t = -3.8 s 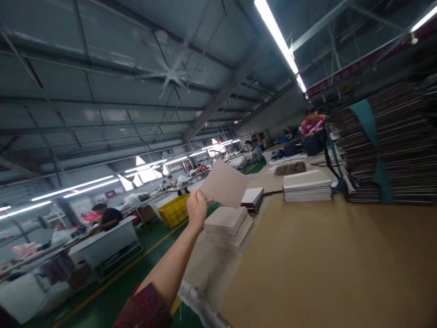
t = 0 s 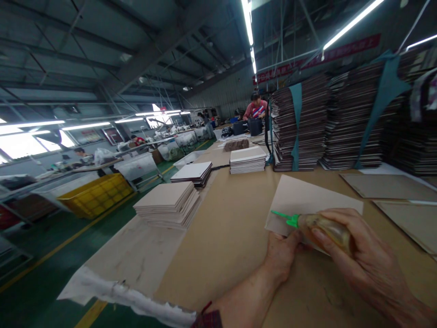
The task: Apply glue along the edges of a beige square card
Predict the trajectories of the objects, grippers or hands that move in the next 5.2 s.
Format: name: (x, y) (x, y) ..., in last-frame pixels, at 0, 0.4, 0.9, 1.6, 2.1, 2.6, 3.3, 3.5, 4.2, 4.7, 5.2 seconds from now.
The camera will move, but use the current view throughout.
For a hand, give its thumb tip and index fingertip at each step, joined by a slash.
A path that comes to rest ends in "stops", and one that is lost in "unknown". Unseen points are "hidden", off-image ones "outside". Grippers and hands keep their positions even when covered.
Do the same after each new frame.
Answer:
beige square card: (313, 204) (315, 203) (312, 207) (315, 206) (314, 206) (319, 219) (322, 224) stops
glue bottle with green nozzle: (320, 230) (320, 235) (326, 222) (321, 240) (319, 239) (348, 184) (350, 188) (349, 190) (346, 192) (347, 194) (361, 191)
left hand: (310, 229)/(304, 220) (311, 230)/(306, 222) (310, 231)/(304, 220) (314, 230)/(311, 225) (313, 231)/(314, 226) (311, 231)/(301, 218) (315, 233)/(303, 218) (314, 234)/(304, 218) (315, 234)/(303, 219) (315, 235)/(305, 222) (318, 235)/(306, 223)
right hand: (319, 230)/(318, 221) (318, 230)/(315, 222) (322, 222)/(319, 214) (318, 237)/(313, 230) (315, 235)/(311, 231) (345, 184)/(349, 176) (343, 185)/(345, 178) (343, 186)/(345, 181) (341, 190)/(341, 185) (343, 188)/(343, 181) (354, 186)/(355, 184)

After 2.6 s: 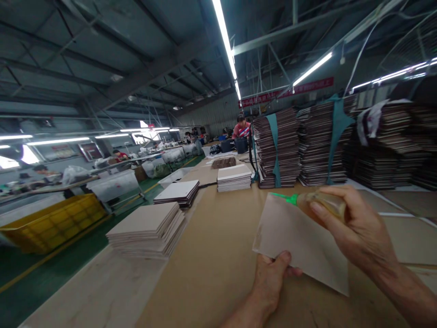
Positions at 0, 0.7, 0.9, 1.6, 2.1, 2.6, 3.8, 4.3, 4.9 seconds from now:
glue bottle with green nozzle: (317, 203) (319, 207) (318, 208) (316, 211) (317, 212) (328, 210) (354, 220) (359, 223) (391, 239)
left hand: (294, 250)/(285, 237) (297, 253)/(287, 236) (296, 253)/(287, 237) (297, 253)/(287, 237) (297, 254)/(289, 241) (299, 254)/(290, 242) (298, 255)/(290, 251) (295, 254)/(288, 248) (296, 254)/(287, 249)
right hand: (314, 204)/(318, 195) (312, 204)/(314, 197) (313, 206)/(314, 201) (311, 209)/(312, 204) (313, 207)/(313, 200) (321, 205)/(323, 202) (345, 215)/(347, 215) (356, 221)/(358, 222) (374, 231)/(384, 237)

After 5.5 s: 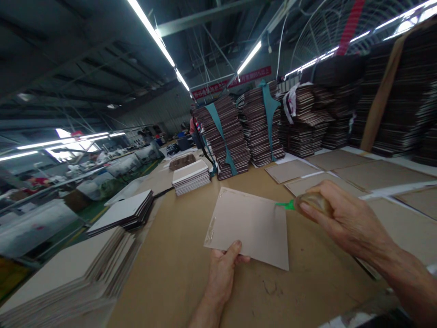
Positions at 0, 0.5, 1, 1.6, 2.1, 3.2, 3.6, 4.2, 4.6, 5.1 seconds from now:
glue bottle with green nozzle: (311, 204) (320, 206) (323, 219) (324, 218) (335, 224) (325, 255) (324, 248) (324, 255) (325, 241) (323, 260)
right hand: (303, 203)/(311, 204) (311, 204)/(316, 203) (313, 214)/(317, 213) (315, 213)/(318, 211) (329, 222)/(331, 216) (320, 264)/(314, 256) (321, 249)/(317, 239) (318, 251)/(314, 243) (318, 244)/(315, 236) (319, 265)/(311, 258)

